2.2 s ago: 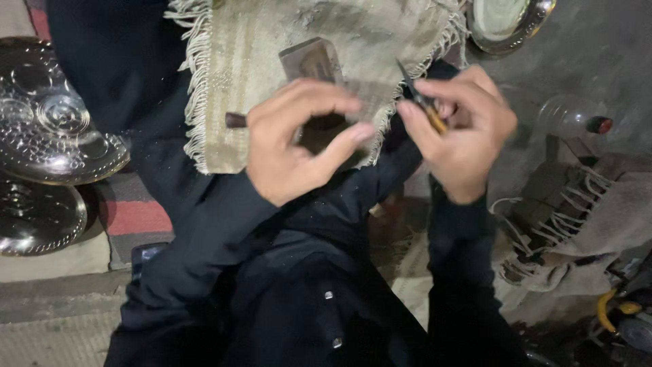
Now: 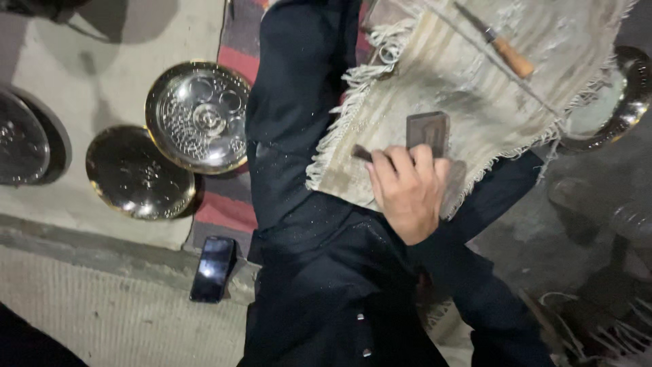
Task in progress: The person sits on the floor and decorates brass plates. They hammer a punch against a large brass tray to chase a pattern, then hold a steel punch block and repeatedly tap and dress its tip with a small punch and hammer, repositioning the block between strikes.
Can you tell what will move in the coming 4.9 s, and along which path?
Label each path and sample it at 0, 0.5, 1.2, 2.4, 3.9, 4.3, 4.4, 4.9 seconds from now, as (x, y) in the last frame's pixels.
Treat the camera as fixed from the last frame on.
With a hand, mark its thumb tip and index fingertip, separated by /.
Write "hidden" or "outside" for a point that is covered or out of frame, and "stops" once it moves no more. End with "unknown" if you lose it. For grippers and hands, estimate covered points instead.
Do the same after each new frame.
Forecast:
dark-handled engraving tool: (369, 156) (466, 170) (486, 205) (445, 221) (452, 184) (453, 180) (451, 190) (451, 193)
left hand: (74, 73)/(63, 66) (251, 104)/(239, 85) (455, 212)/(462, 186) (434, 207)/(436, 197) (397, 174)/(414, 123) (401, 172)/(416, 121) stops
right hand: (368, 167)/(373, 152) (458, 177)/(488, 161) (435, 223)/(456, 205) (446, 237)/(437, 214) (456, 190)/(448, 170) (455, 186)/(450, 164) (454, 192)/(447, 171) (454, 193)/(446, 174)

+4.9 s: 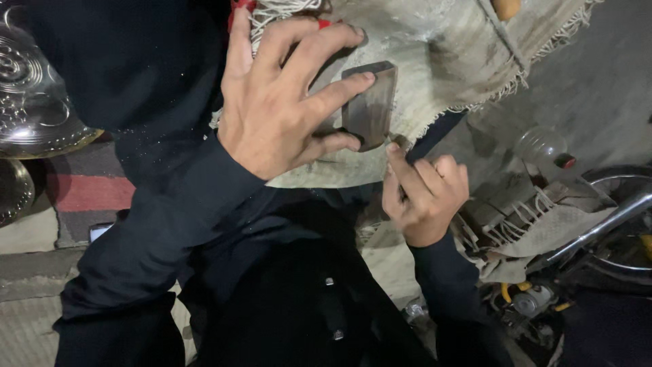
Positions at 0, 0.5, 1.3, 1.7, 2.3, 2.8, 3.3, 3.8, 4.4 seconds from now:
dark-handled engraving tool: (399, 177) (396, 178) (397, 164) (400, 151) (397, 181) (395, 180) (397, 174) (398, 161) (401, 146)
right hand: (396, 158)/(388, 139) (390, 158)/(384, 142) (391, 154)/(386, 131) (395, 146)/(389, 120) (391, 167)/(384, 143) (392, 164)/(383, 141) (391, 157)/(387, 133) (393, 145)/(387, 124) (395, 137)/(391, 117)

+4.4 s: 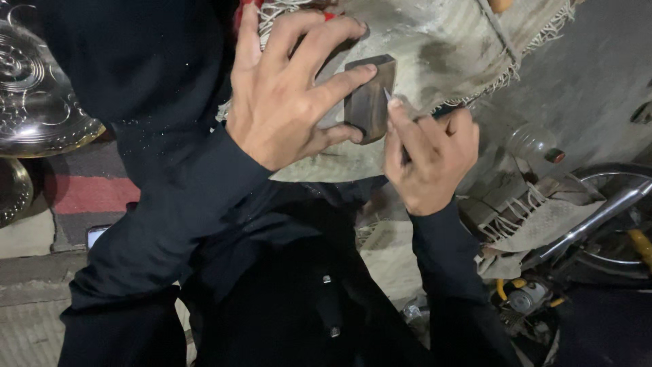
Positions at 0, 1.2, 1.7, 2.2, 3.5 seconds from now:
dark-handled engraving tool: (400, 139) (396, 169) (397, 163) (398, 157) (396, 176)
right hand: (395, 131)/(391, 111) (391, 153)/(387, 133) (391, 152)/(387, 126) (391, 141)/(387, 118) (389, 157)/(384, 135)

